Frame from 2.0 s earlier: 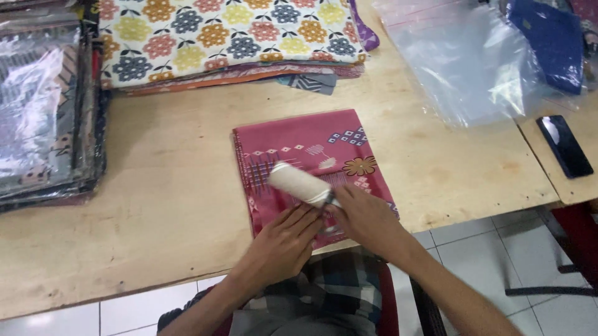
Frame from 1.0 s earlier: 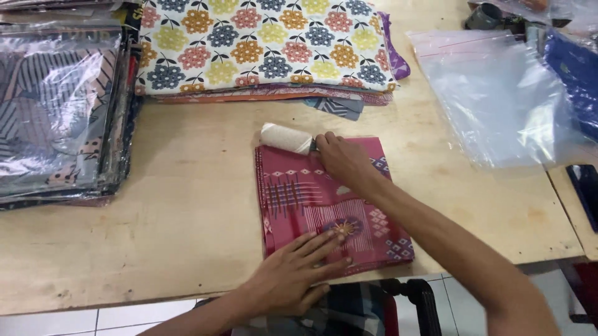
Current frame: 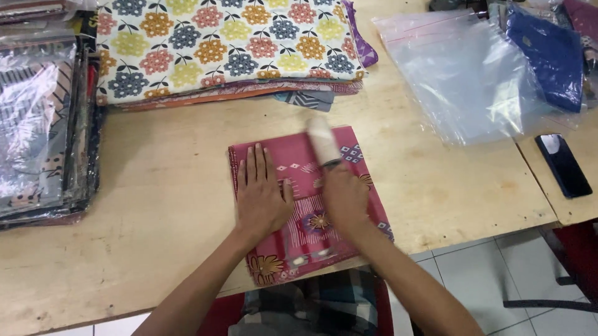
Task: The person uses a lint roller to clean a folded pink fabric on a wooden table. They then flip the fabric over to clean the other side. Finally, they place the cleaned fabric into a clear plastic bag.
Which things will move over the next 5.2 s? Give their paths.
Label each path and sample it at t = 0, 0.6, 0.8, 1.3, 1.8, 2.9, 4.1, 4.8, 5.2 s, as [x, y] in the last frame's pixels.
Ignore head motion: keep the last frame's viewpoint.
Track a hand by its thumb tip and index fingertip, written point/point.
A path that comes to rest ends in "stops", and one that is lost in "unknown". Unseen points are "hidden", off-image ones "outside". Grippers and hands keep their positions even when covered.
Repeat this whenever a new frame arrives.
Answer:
white lint roller: [325, 147] [301, 183] [294, 187] [366, 163] [302, 205] [307, 229] [310, 242] [388, 216] [311, 238]
left hand: [288, 186]/[268, 154] [290, 216]/[276, 181] [292, 223]/[275, 186] [291, 226]/[273, 188] [295, 222]/[277, 184] [296, 238]/[284, 198] [300, 251]/[288, 208] stops
right hand: [331, 173]/[339, 183] [307, 212]/[324, 215] [300, 217]/[316, 222] [361, 192]/[375, 204] [306, 233]/[325, 224] [310, 260]/[329, 261] [319, 274]/[337, 275] [386, 248]/[396, 262] [317, 269]/[335, 274]

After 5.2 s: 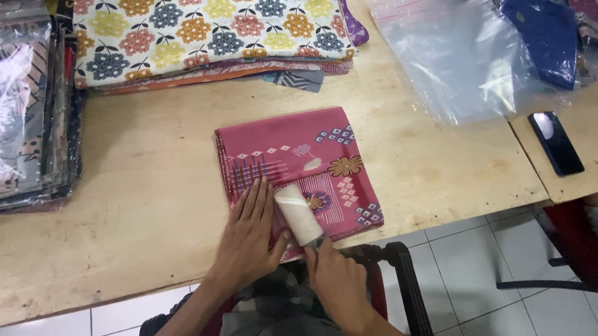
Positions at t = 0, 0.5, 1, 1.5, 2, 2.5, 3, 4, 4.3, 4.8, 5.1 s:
white lint roller: [301, 217] [376, 183] [317, 168] [313, 130] [327, 116] [273, 138] [279, 136] [301, 133] [265, 164] [318, 140] [340, 133]
left hand: [290, 231]/[273, 184] [291, 230]/[274, 184] [319, 233]/[339, 219] [328, 239]/[350, 215] [322, 238]/[338, 227] [269, 157]/[255, 133] [268, 157]/[248, 127] [266, 183]/[250, 153] [264, 192]/[248, 157] stops
right hand: [307, 247]/[326, 252] [375, 213]/[384, 229] [335, 189]/[344, 185] [340, 149]/[342, 135] [341, 141]/[350, 146] [284, 166]/[295, 166] [286, 162]/[301, 167] [303, 163]/[319, 169] [270, 193]/[287, 199] [318, 169]/[340, 173] [339, 159]/[355, 168]

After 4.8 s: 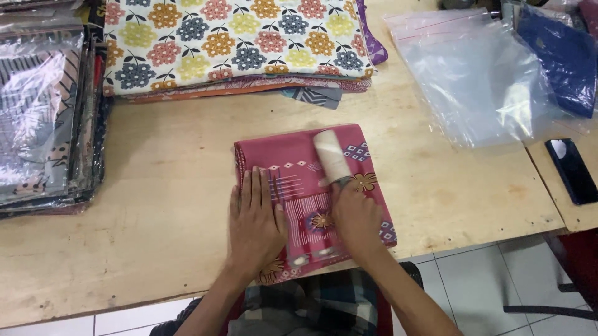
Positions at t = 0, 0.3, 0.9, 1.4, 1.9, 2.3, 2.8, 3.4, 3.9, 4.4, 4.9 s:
white lint roller: [334, 161] [356, 154] [338, 163] [321, 178] [362, 169] [372, 182] [420, 167] stops
left hand: [279, 209]/[265, 175] [279, 210]/[264, 176] [276, 218]/[256, 185] [287, 221]/[271, 185] [287, 224]/[269, 191] [268, 204]/[247, 187] [263, 211]/[250, 216] [262, 224]/[247, 215] [264, 224]/[252, 221] [274, 235]/[250, 223] [263, 247]/[245, 235]
right hand: [332, 189]/[353, 194] [353, 179]/[369, 189] [334, 193]/[352, 200] [323, 207]/[338, 217] [358, 196]/[367, 210] [370, 214]/[375, 226] [418, 193]/[429, 198] [369, 223]/[379, 208] [374, 234]/[383, 215] [370, 237]/[377, 217] [370, 236]/[378, 218]

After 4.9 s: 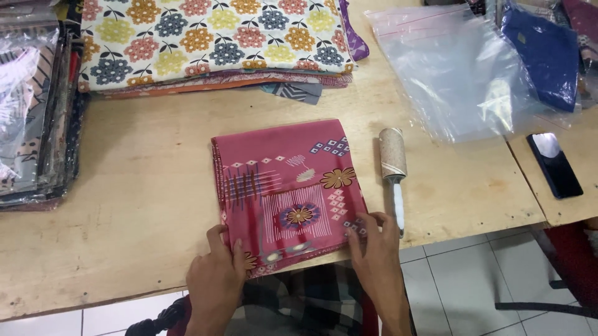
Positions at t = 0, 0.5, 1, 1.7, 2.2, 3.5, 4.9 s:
white lint roller: [393, 161] [393, 161] [393, 161] [393, 161] [393, 161] [270, 228] [366, 198]
left hand: [242, 243]/[224, 232] [272, 195]/[263, 165] [273, 186]/[255, 160] [293, 215]/[270, 178] [302, 246]/[279, 200] [251, 234]/[240, 196] [264, 243]/[247, 202]
right hand: [348, 231]/[357, 214] [294, 207]/[298, 177] [297, 204]/[306, 176] [305, 183]/[315, 156] [323, 192]/[338, 162] [271, 262]/[293, 235] [354, 235]/[365, 241]

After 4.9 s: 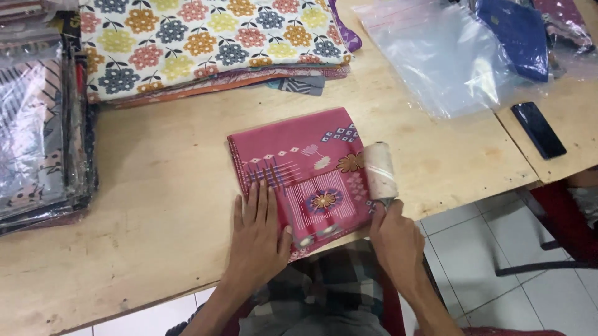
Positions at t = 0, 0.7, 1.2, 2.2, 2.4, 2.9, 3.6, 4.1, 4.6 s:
white lint roller: [381, 175] [332, 219] [388, 191] [377, 189] [386, 187] [327, 174] [355, 157] [348, 149] [288, 149]
left hand: [294, 228]/[273, 190] [304, 230]/[288, 186] [306, 235]/[288, 190] [305, 233]/[288, 188] [306, 235]/[289, 188] [326, 230]/[335, 221] [331, 235]/[354, 218] [314, 193]/[303, 161] [281, 166]/[258, 138]
right hand: [376, 211]/[385, 215] [338, 250]/[356, 247] [386, 219]/[397, 229] [379, 222]/[392, 231] [384, 217]/[392, 228] [336, 202]/[351, 206] [357, 182]/[372, 190] [351, 172]/[366, 175] [300, 178]/[310, 177]

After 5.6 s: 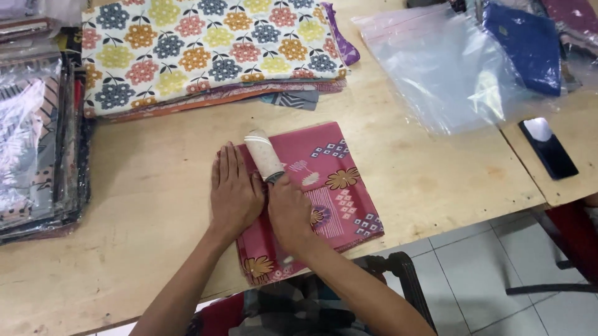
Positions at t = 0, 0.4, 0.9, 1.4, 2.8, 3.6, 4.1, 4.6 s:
white lint roller: [266, 160] [322, 138] [297, 159] [268, 179] [274, 196] [322, 181] [310, 201] [374, 183]
left hand: [255, 177]/[238, 150] [257, 175]/[237, 149] [253, 185]/[240, 159] [261, 201]/[244, 168] [266, 214]/[253, 180] [265, 214]/[252, 183] [292, 236]/[268, 194] [297, 248]/[268, 198]
right hand: [270, 186]/[284, 188] [326, 168]/[333, 171] [299, 192]/[316, 193] [274, 207]/[288, 211] [277, 223]/[296, 224] [324, 213]/[334, 223] [316, 230]/[332, 239] [369, 213]/[383, 221]

